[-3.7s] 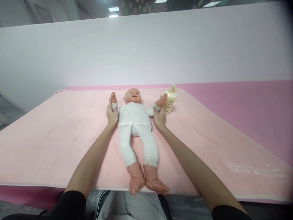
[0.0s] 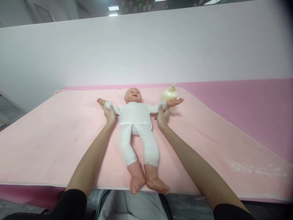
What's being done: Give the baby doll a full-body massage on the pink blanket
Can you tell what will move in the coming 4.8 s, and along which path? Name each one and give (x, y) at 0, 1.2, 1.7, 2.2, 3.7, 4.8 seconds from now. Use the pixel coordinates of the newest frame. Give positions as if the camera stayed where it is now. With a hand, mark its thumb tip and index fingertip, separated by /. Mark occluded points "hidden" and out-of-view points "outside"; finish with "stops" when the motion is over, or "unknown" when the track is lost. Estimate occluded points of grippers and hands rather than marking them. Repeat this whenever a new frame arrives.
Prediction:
right hand: (160, 106)/(161, 104) (157, 107)/(158, 108) (163, 105)/(164, 103) (152, 112)/(150, 105) unknown

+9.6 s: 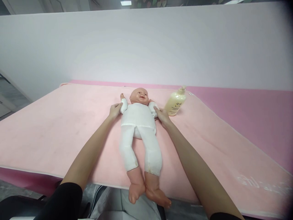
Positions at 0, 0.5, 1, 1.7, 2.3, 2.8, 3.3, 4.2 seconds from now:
left hand: (123, 103)/(124, 105) (123, 110)/(124, 105) (122, 110)/(123, 108) (123, 105)/(123, 99) (123, 105)/(123, 99) unknown
right hand: (153, 106)/(153, 111) (155, 115)/(154, 112) (156, 115)/(155, 111) (153, 108)/(153, 111) (152, 106)/(153, 111) (154, 107)/(153, 110) (154, 107)/(154, 111) (155, 116)/(157, 114)

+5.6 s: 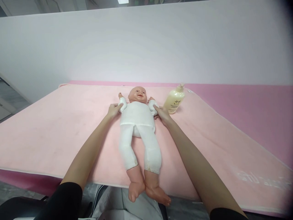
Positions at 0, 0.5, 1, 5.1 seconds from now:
right hand: (152, 105)/(152, 110) (152, 106)/(152, 110) (154, 115)/(154, 112) (153, 105)/(153, 109)

